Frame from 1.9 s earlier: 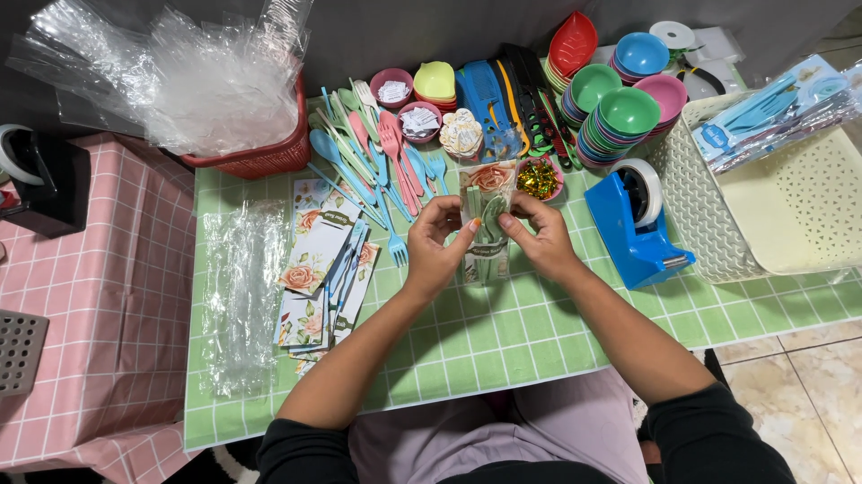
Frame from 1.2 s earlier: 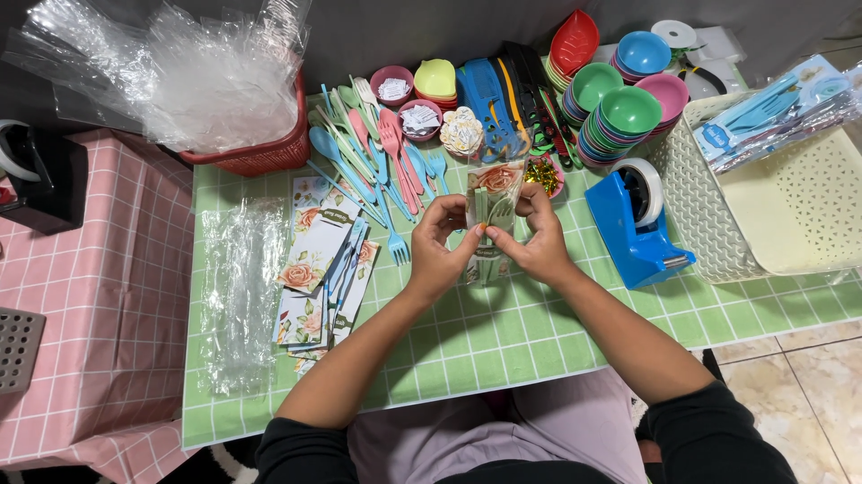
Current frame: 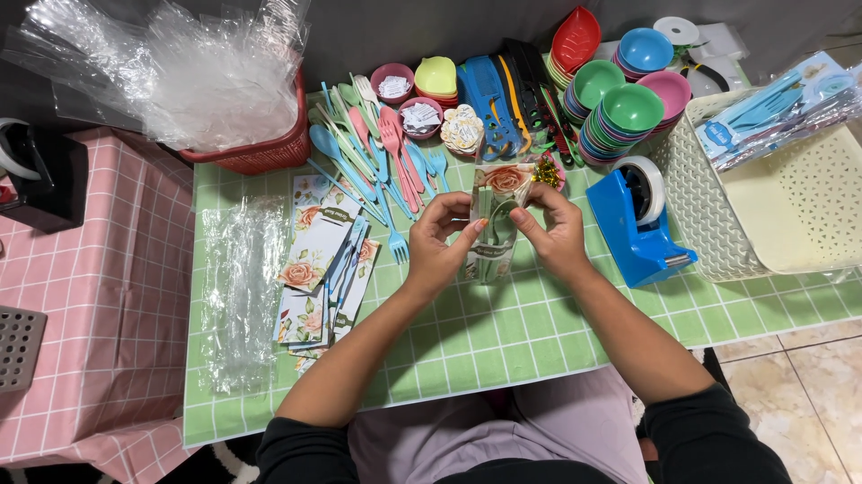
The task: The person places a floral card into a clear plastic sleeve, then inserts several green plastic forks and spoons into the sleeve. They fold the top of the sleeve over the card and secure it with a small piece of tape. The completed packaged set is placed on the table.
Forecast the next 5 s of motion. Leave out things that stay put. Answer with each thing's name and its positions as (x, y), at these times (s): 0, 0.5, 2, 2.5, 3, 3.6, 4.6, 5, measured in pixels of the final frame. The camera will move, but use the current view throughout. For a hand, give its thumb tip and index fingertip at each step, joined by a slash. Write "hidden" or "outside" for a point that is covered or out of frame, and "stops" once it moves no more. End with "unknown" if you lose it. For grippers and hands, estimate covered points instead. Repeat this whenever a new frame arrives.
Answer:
clear sleeve with floral card and green cutlery: (496, 222) (500, 218) (485, 146) (489, 127) (486, 158) stops
left hand: (485, 220)/(471, 200) (482, 220)/(469, 190) (463, 111)/(478, 104) (462, 113)/(477, 109) (461, 111)/(477, 106) (471, 121)/(475, 94) (474, 126)/(475, 104) (476, 125)/(476, 114)
right hand: (510, 209)/(514, 200) (528, 197)/(527, 195) (531, 83)/(516, 102) (526, 89)/(522, 80) (522, 91)/(518, 92) (519, 100)/(525, 78) (516, 119)/(512, 101) (515, 129)/(511, 115)

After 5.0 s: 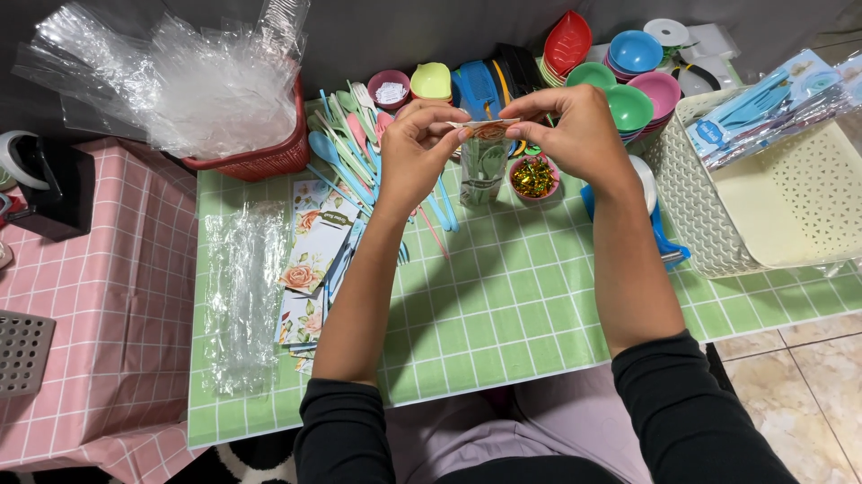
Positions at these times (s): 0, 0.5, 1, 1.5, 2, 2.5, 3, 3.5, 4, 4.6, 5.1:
clear sleeve with floral card and green cutlery: (483, 160) (482, 160) (483, 159) (481, 158) (480, 157) (480, 153) (478, 114) (460, 109) (483, 136) (534, 231) (536, 240)
left hand: (467, 128)/(467, 118) (468, 126)/(462, 123) (462, 125)/(459, 128) (469, 126)/(470, 112) (463, 124)/(466, 112) (455, 117)/(462, 111) (473, 137)/(450, 100) (430, 114)/(462, 97) (442, 116)/(449, 134) (529, 171)/(528, 184) (532, 186)/(535, 194)
right hand: (505, 132)/(501, 117) (506, 127)/(508, 121) (504, 123)/(507, 116) (500, 119)/(503, 117) (500, 129)/(502, 118) (502, 122)/(503, 112) (491, 99)/(495, 99) (442, 141)/(438, 118) (459, 140)/(451, 132) (687, 221)/(684, 212) (722, 184)/(720, 188)

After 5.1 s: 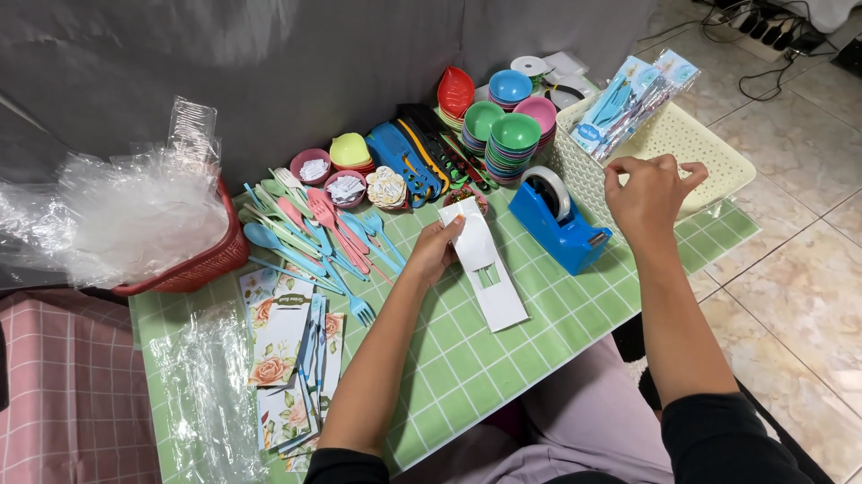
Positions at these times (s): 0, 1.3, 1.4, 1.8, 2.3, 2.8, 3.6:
clear sleeve with floral card and green cutlery: (482, 263) (471, 234) stops
small piece of clear tape: (607, 184) (457, 197) (455, 197) (452, 200) (450, 203) stops
left hand: (462, 218)/(468, 224) (449, 199)/(454, 195) (449, 198)/(454, 195) (445, 199)/(449, 196) (443, 199)/(449, 195) (445, 200)/(451, 196) (443, 199)/(445, 208)
right hand: (610, 172)/(609, 175) (459, 187)/(460, 188) (457, 189)/(459, 189) (456, 195)/(456, 197) (453, 198)/(453, 200) (451, 200)/(453, 203) (454, 207)/(451, 206)

